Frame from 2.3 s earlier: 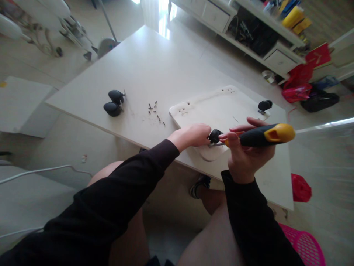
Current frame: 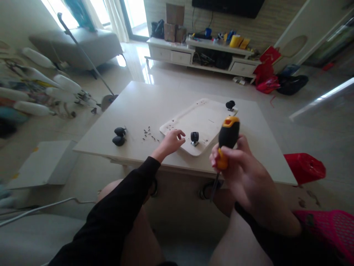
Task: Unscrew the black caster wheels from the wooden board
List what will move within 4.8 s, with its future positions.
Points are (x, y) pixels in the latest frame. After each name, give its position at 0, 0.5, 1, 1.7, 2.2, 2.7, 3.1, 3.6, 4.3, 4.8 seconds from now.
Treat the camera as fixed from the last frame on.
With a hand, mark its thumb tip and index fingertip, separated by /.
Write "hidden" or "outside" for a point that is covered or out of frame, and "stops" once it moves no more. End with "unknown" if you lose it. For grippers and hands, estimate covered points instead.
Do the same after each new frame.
black and yellow screwdriver: (226, 146) (225, 116) (218, 115) (207, 113) (204, 112) (202, 112) (203, 114) (201, 114) (205, 113) (204, 114)
left hand: (184, 140)/(185, 138) (189, 143)/(196, 131) (187, 143)/(192, 135) (189, 137)/(186, 138) (188, 135)/(185, 137) (196, 131)/(194, 129) (194, 131)/(191, 131) (196, 133)/(196, 129) (197, 132)/(194, 128) (199, 132)/(199, 124)
right hand: (217, 148)/(221, 137) (221, 115)/(230, 112) (212, 115)/(219, 110) (203, 113)/(206, 106) (200, 115)/(204, 105) (201, 115)/(201, 109) (199, 118)/(203, 112) (197, 118)/(199, 111) (200, 116)/(204, 108) (199, 118)/(205, 108)

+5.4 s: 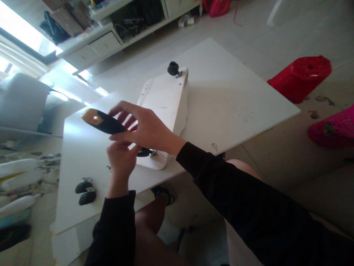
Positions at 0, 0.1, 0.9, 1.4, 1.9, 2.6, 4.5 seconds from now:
black and yellow screwdriver: (112, 126) (112, 124) (109, 128) (111, 125) (110, 126) (109, 129) (104, 130)
left hand: (145, 140)/(139, 133) (144, 141)/(140, 136) (147, 139)/(138, 132) (143, 141)/(139, 141) unknown
right hand: (111, 138)/(108, 120) (113, 134)/(106, 118) (112, 140)/(107, 122) (115, 135)/(105, 121) (114, 137)/(101, 123) (111, 142)/(106, 123) (115, 135)/(103, 122)

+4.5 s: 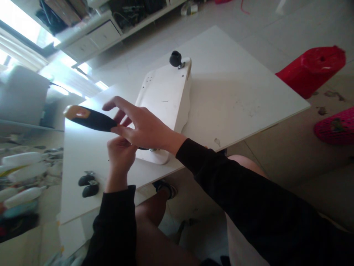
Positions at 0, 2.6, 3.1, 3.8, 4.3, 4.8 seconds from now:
black and yellow screwdriver: (103, 123) (103, 125) (122, 81) (126, 78) (130, 82) (130, 86)
black caster wheel: (143, 149) hidden (144, 143) (147, 145) (143, 145) (137, 144)
right hand: (114, 128)/(101, 113) (114, 133)/(103, 117) (122, 95)/(124, 76) (125, 92)/(130, 73) (129, 93)/(133, 77) (130, 96)/(133, 81)

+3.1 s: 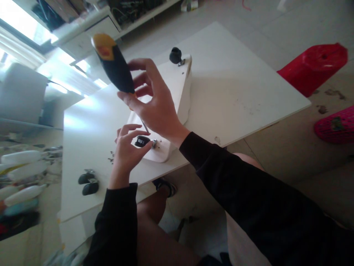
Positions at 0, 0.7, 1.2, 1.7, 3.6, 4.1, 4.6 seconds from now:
black and yellow screwdriver: (122, 76) (126, 74) (130, 78) (130, 82) (127, 102) (125, 107) (125, 104)
black caster wheel: (144, 141) (147, 143) (143, 142) (137, 141) (133, 139) stops
left hand: (151, 141)/(149, 136) (152, 141)/(155, 143) (149, 139)/(151, 141) (142, 140)/(143, 141) (110, 147)/(110, 148) (114, 164)/(112, 166) (115, 154)/(116, 152)
right hand: (122, 91)/(124, 71) (125, 88)/(130, 68) (129, 89)/(133, 72) (130, 93)/(133, 76) (127, 111)/(123, 94) (126, 115)/(122, 98) (123, 112)/(122, 96)

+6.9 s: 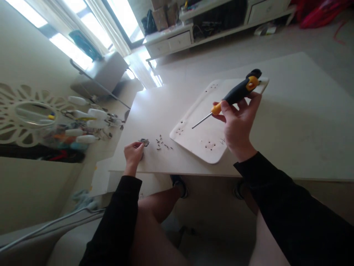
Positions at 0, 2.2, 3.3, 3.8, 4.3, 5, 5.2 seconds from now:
black and yellow screwdriver: (231, 99) (256, 117) (240, 155) (306, 145) (255, 157) (260, 130) (258, 125)
white wooden board: (213, 120) (211, 120) (213, 118) (214, 117) (213, 116) (200, 115) (200, 115)
black caster wheel: (255, 75) (250, 76) (273, 130) (270, 129) (237, 140) (218, 143) (218, 143)
left hand: (144, 143)/(144, 144) (213, 169)/(202, 153) unknown
right hand: (221, 104)/(239, 97) (248, 111)/(248, 119) (225, 153)/(226, 150) (288, 133)/(294, 137) (240, 151)/(246, 157) (266, 130)/(270, 120) (267, 122)/(269, 115)

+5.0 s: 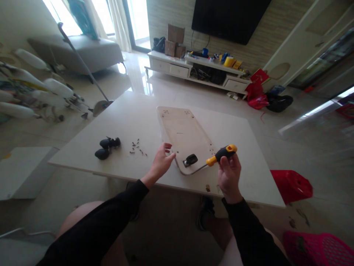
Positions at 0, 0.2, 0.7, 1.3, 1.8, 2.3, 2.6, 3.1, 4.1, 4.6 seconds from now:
black and yellow screwdriver: (217, 157) (217, 153) (208, 155) (210, 155) (210, 155) (208, 155) (208, 153) (208, 152) (204, 148) (205, 149)
left hand: (175, 153)/(172, 148) (177, 152)/(178, 150) (186, 153)/(187, 153) (188, 155)/(190, 155) (189, 156)/(190, 156) (193, 160)/(196, 159) (196, 163)/(198, 162) (197, 162)/(197, 163) stops
right hand: (220, 157)/(224, 152) (222, 152)/(224, 149) (206, 158)/(211, 151) (208, 158)/(214, 150) (209, 159)/(214, 150) (207, 159)/(211, 149) (208, 157)/(209, 145) (202, 155)/(212, 145) (197, 153)/(206, 145) (195, 154)/(206, 147)

